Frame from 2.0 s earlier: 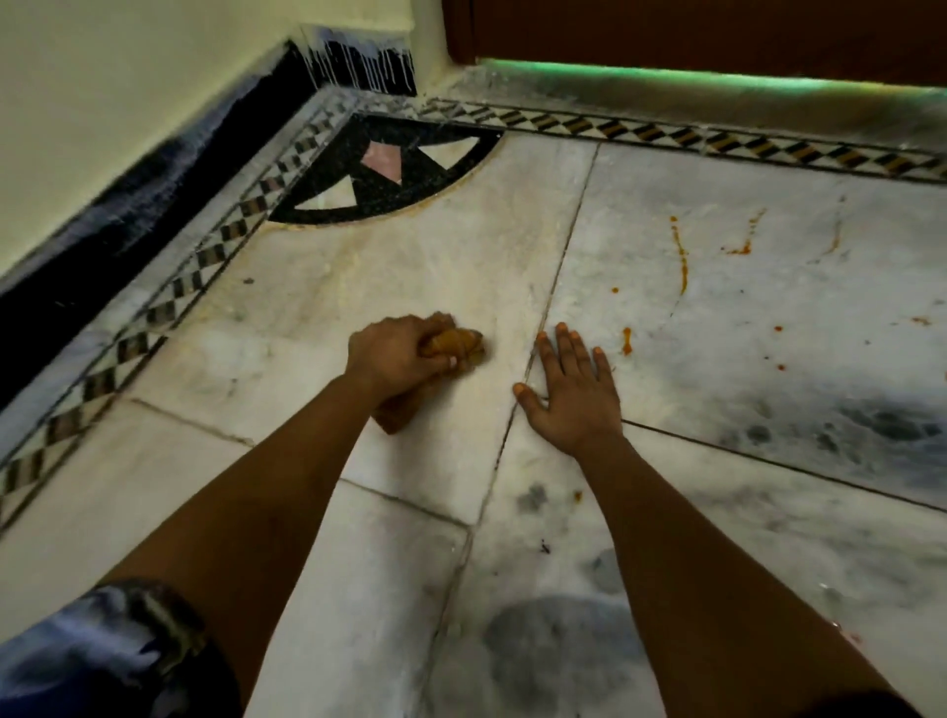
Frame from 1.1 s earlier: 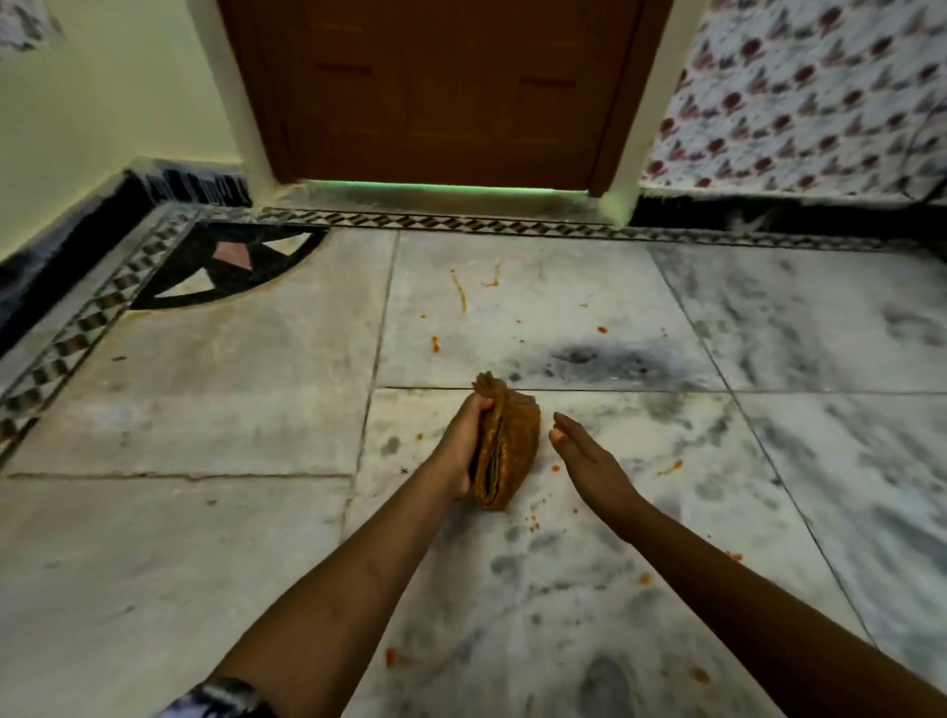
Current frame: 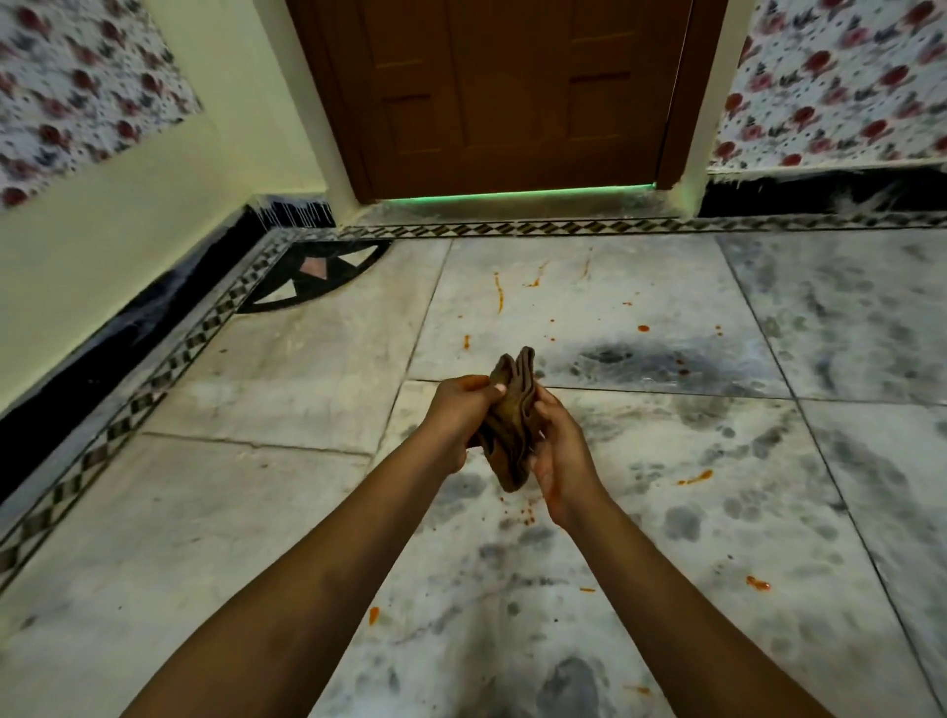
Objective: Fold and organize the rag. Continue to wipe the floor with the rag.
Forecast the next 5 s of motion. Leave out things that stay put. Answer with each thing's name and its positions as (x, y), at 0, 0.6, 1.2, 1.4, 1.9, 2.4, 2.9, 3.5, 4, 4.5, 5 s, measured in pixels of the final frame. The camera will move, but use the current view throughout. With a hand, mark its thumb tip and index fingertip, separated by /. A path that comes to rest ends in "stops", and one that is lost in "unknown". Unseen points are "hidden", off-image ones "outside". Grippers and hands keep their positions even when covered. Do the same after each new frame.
mustard-brown rag: (511, 419) (521, 442) (503, 436) (502, 439) (499, 428) (522, 415) (533, 421) (528, 435) (474, 413) (446, 322) (451, 335)
left hand: (501, 386)/(498, 381) (526, 383)/(520, 400) (487, 384)/(496, 397) (504, 384)/(491, 400) (453, 373)/(461, 369) (552, 357)/(574, 345) (501, 360)/(518, 344) (501, 399)/(505, 410) (469, 386)/(462, 369) (454, 332)/(461, 305) (469, 337)/(457, 312)
right hand: (530, 401)/(517, 380) (537, 412)/(522, 395) (522, 406)/(512, 396) (521, 405)/(502, 397) (574, 408)/(555, 396) (552, 406)/(514, 411) (588, 397)/(531, 386) (553, 395)/(522, 403) (545, 417)/(540, 417) (560, 362)/(583, 339) (557, 363)/(587, 343)

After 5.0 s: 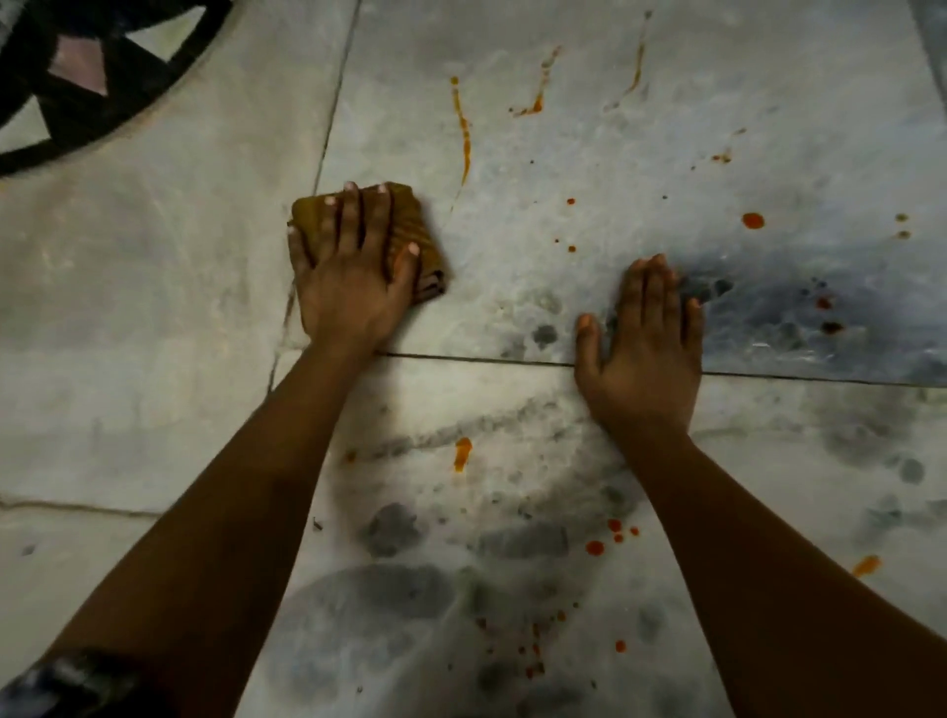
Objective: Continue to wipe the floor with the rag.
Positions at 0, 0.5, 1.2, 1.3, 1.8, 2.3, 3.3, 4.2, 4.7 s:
mustard-brown rag: (370, 244) (363, 249) (437, 137) (449, 185) (476, 101) (537, 93) (534, 221) (528, 273) (561, 126)
left hand: (406, 250)/(377, 189) (400, 270)/(386, 212) (485, 143)/(471, 98) (488, 200)/(484, 152) (515, 123)/(507, 70) (577, 108)/(575, 53) (576, 246)/(584, 188) (584, 290)/(578, 218) (617, 122)/(594, 73)
right hand: (587, 318)/(644, 263) (589, 314)/(645, 266) (588, 317)/(642, 267) (588, 316)/(644, 268) (588, 319)/(642, 270) (587, 322)/(640, 270) (590, 315)/(641, 268) (722, 311)/(775, 255) (833, 312)/(922, 283)

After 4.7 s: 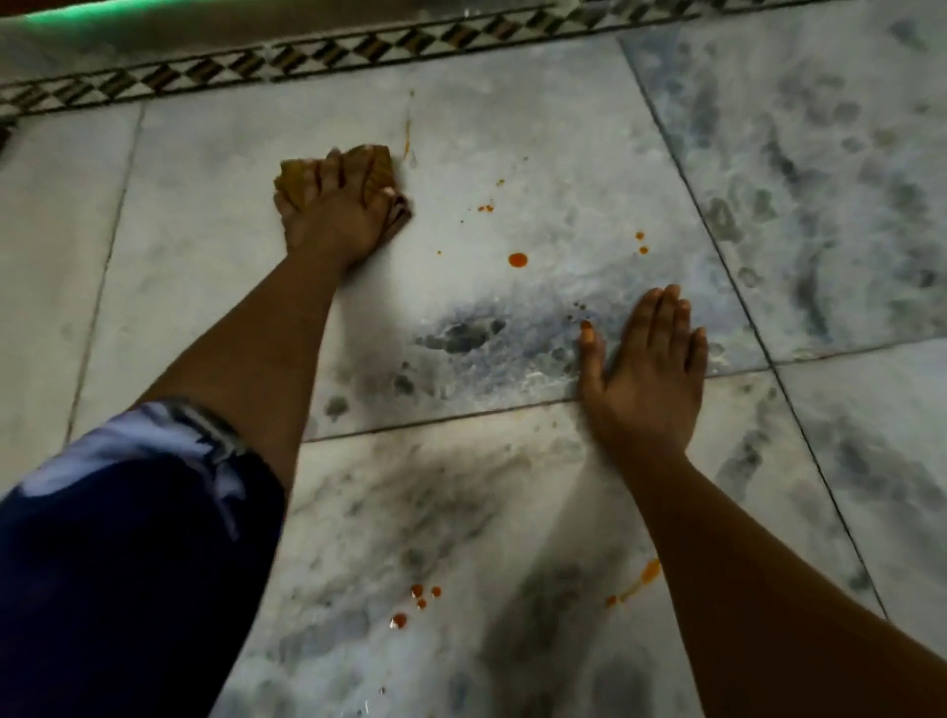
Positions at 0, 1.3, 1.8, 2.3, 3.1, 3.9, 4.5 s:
mustard-brown rag: (342, 200) (393, 110) (390, 68) (437, 142) (463, 235) (479, 337) (565, 330)
left hand: (389, 190)/(362, 149) (416, 101)/(402, 75) (441, 63)/(401, 32) (470, 141)/(456, 109) (492, 234)/(484, 196) (513, 363)/(514, 294) (611, 349)/(611, 290)
right hand: (590, 330)/(660, 289) (586, 338)/(652, 301) (579, 338)/(647, 302) (581, 338)/(654, 297) (581, 335)/(660, 290) (601, 323)/(657, 284) (689, 384)/(716, 325)

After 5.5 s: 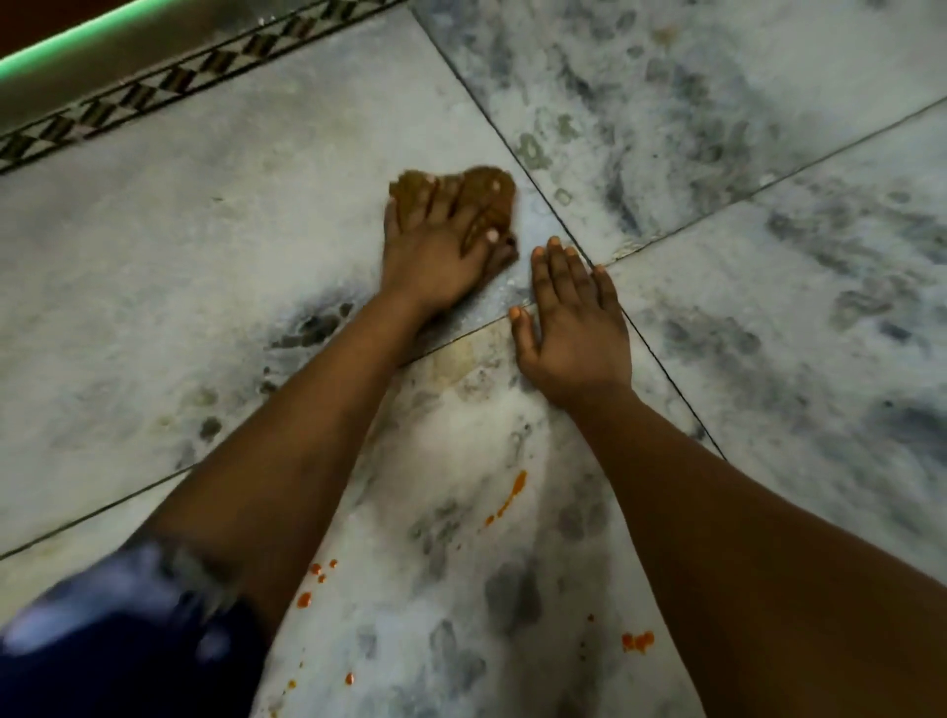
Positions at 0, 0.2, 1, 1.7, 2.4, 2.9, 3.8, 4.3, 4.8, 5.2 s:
mustard-brown rag: (453, 225) (414, 248) (397, 272) outside outside (157, 575) (89, 552) outside outside outside
left hand: (491, 228)/(481, 186) (442, 244)/(429, 203) (436, 284)/(424, 227) outside/(20, 513) outside/(21, 673) (206, 579)/(183, 505) (131, 516)/(80, 483) (50, 689)/outside outside (55, 714)/outside
right hand: (520, 306)/(541, 247) (519, 305)/(540, 244) (521, 308)/(540, 245) (376, 506)/(395, 420) (316, 631)/(353, 510) (321, 638)/(360, 509) (318, 643)/(359, 508) (319, 631)/(360, 510) (355, 634)/(369, 530) (345, 665)/(373, 532)

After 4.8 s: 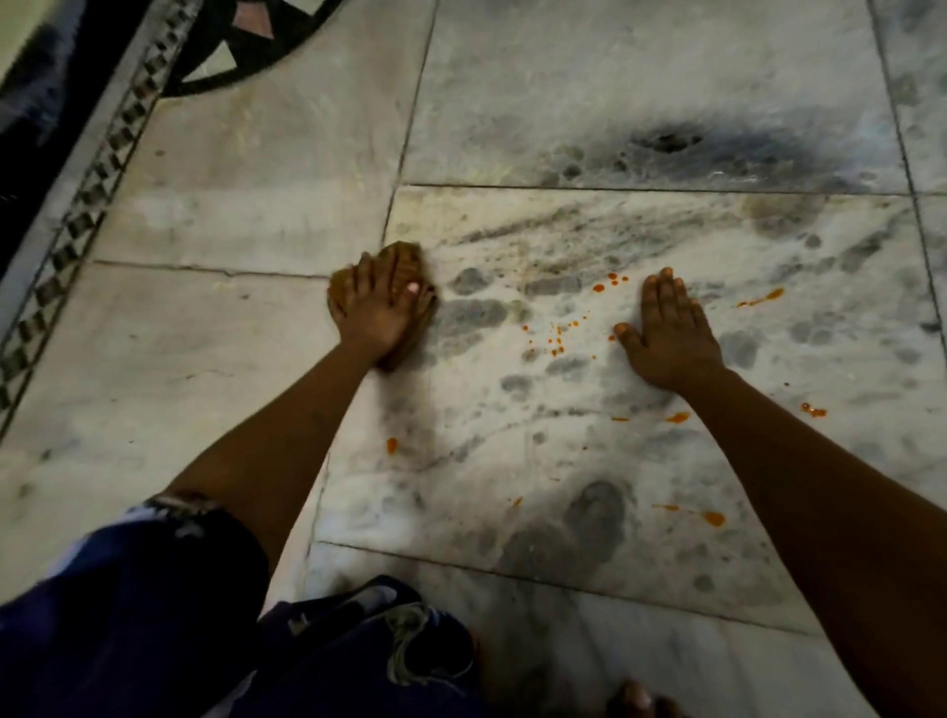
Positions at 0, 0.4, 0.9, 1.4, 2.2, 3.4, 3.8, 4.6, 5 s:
mustard-brown rag: (382, 298) (399, 288) (546, 258) (585, 271) (615, 300) (710, 263) (738, 301) (819, 379) (789, 300)
left hand: (409, 285)/(380, 251) (438, 273)/(394, 242) (594, 254)/(580, 211) (629, 274)/(617, 230) (654, 314)/(647, 272) (758, 281)/(758, 236) (783, 325)/(781, 276) (869, 420)/(868, 370) (844, 331)/(835, 288)
right hand: (617, 324)/(651, 277) (619, 326)/(655, 278) (656, 350)/(678, 295) (736, 367)/(760, 319) (772, 376)/(793, 325) (843, 445)/(885, 388) (843, 443)/(887, 386) (866, 457)/(905, 406) (867, 456)/(909, 405)

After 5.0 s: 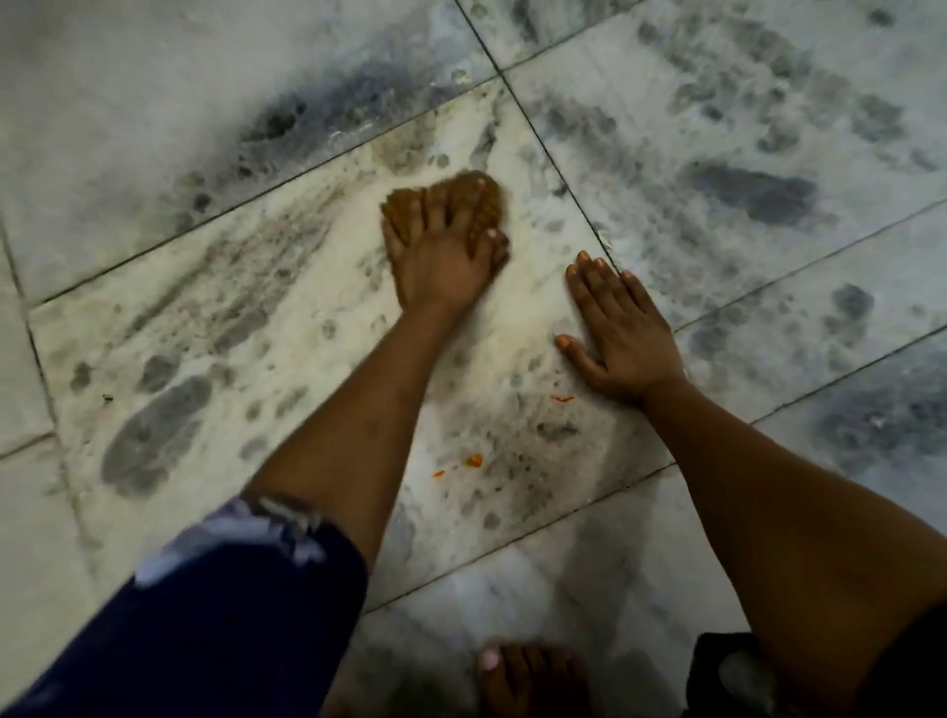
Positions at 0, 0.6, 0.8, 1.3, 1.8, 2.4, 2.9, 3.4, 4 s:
mustard-brown rag: (444, 227) (502, 303) (509, 394) (538, 423) (531, 467) (465, 481) (475, 497) (392, 467) (354, 454)
left hand: (494, 233)/(477, 194) (546, 306)/(543, 266) (547, 405)/(535, 360) (586, 435)/(582, 376) (572, 482)/(576, 427) (513, 489)/(496, 433) (516, 505)/(506, 451) (428, 459)/(401, 416) (387, 435)/(350, 410)
right hand: (560, 330)/(574, 266) (591, 392)/(609, 335) (592, 389)/(606, 333) (621, 418)/(641, 360) (621, 417)/(640, 360) (543, 397)/(562, 338) (547, 396)/(562, 338) (518, 378)/(533, 317) (484, 378)/(495, 320)

